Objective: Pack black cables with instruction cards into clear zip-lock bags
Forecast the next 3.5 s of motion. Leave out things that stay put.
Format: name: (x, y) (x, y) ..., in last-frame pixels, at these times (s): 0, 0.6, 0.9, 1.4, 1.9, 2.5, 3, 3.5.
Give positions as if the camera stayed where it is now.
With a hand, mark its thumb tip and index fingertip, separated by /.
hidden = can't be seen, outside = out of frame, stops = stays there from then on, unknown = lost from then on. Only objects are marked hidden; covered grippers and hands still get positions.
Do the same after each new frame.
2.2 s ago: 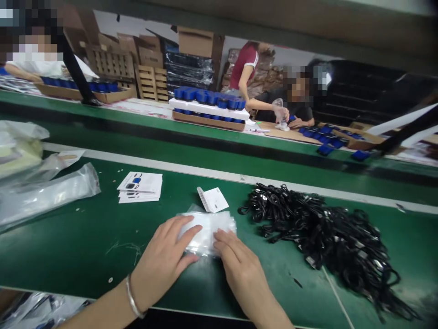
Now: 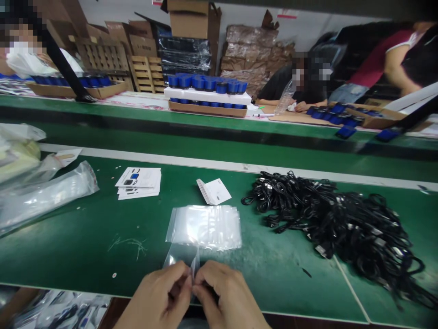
clear zip-lock bag: (181, 261) (186, 263) (189, 265) (182, 264) (176, 257) (161, 228) (176, 236) (182, 239)
folded white instruction card: (215, 191) (215, 191) (215, 191) (212, 192) (235, 239) (181, 297) (199, 293) (215, 289)
left hand: (190, 279)/(186, 299) (191, 277)/(183, 302) (186, 271)/(180, 296) (188, 267)/(179, 289) (189, 251)/(186, 279) (159, 243)/(163, 263) (170, 254)/(168, 271) (199, 279)/(198, 298)
right hand: (202, 288)/(197, 297) (210, 284)/(205, 291) (222, 279)/(222, 296) (198, 181)/(205, 187) (230, 229)/(240, 248) outside/(190, 274) unknown

